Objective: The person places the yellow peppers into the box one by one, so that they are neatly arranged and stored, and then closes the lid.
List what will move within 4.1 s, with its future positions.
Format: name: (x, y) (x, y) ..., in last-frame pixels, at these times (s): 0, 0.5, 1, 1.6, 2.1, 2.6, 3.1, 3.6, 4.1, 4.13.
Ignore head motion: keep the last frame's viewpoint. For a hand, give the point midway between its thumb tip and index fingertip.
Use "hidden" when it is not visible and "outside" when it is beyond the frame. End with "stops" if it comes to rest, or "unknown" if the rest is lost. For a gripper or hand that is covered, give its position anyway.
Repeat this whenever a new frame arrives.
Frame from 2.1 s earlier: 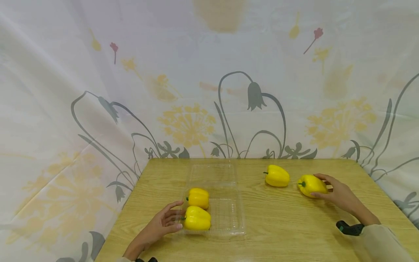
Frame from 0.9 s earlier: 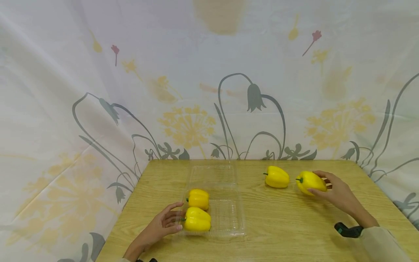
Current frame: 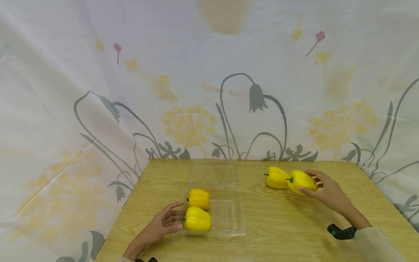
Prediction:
yellow bell pepper: (302, 183) (294, 182) (286, 184) (275, 185) (267, 187) (259, 190) (249, 192) (240, 193) (230, 196) (230, 196)
right hand: (301, 178) (294, 178) (287, 179) (275, 181) (266, 184) (258, 187) (248, 188) (240, 191) (228, 194) (228, 194)

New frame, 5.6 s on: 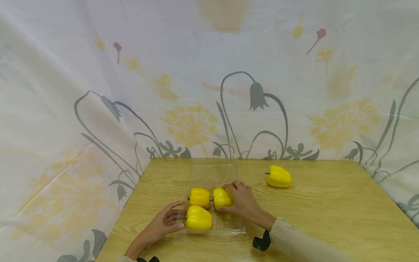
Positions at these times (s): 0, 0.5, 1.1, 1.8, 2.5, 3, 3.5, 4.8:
right hand: (222, 197) (222, 196) (223, 197) (235, 186) (256, 176) (268, 171) (273, 171) (276, 171)

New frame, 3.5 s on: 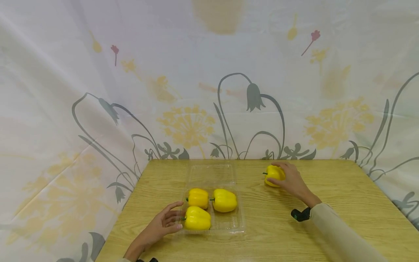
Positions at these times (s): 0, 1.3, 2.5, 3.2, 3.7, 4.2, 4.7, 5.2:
yellow bell pepper: (276, 175) (276, 176) (273, 176) (268, 176) (263, 177) (256, 180) (249, 186) (243, 194)
right hand: (271, 171) (273, 171) (271, 172) (265, 173) (259, 176) (252, 179) (245, 184) (239, 192)

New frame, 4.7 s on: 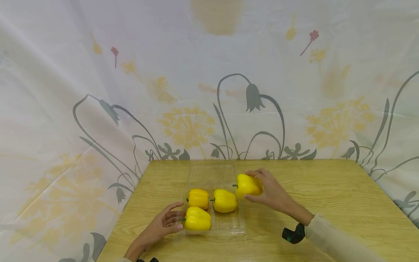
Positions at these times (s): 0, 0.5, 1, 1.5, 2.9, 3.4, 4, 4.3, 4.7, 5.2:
yellow bell pepper: (249, 186) (243, 194) (236, 202) (232, 208) (225, 217) stops
right hand: (245, 185) (238, 192) (233, 199) (228, 204) (221, 215) stops

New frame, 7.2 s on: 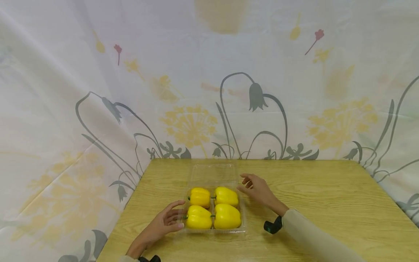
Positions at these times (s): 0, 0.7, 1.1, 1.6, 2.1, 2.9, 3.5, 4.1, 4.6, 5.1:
right hand: (240, 180) (239, 178) (239, 177) (241, 180) (243, 184) (244, 187) (244, 195) (244, 198) (244, 203) (245, 207)

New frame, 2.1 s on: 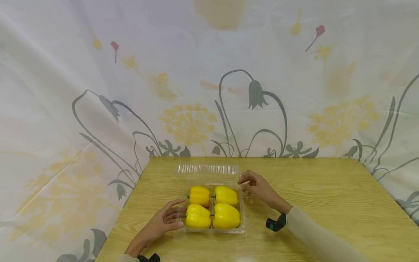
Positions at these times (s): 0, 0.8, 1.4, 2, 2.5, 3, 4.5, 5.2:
right hand: (242, 182) (243, 185) (244, 193) (244, 197) (244, 202) (244, 205) (243, 208) (243, 209)

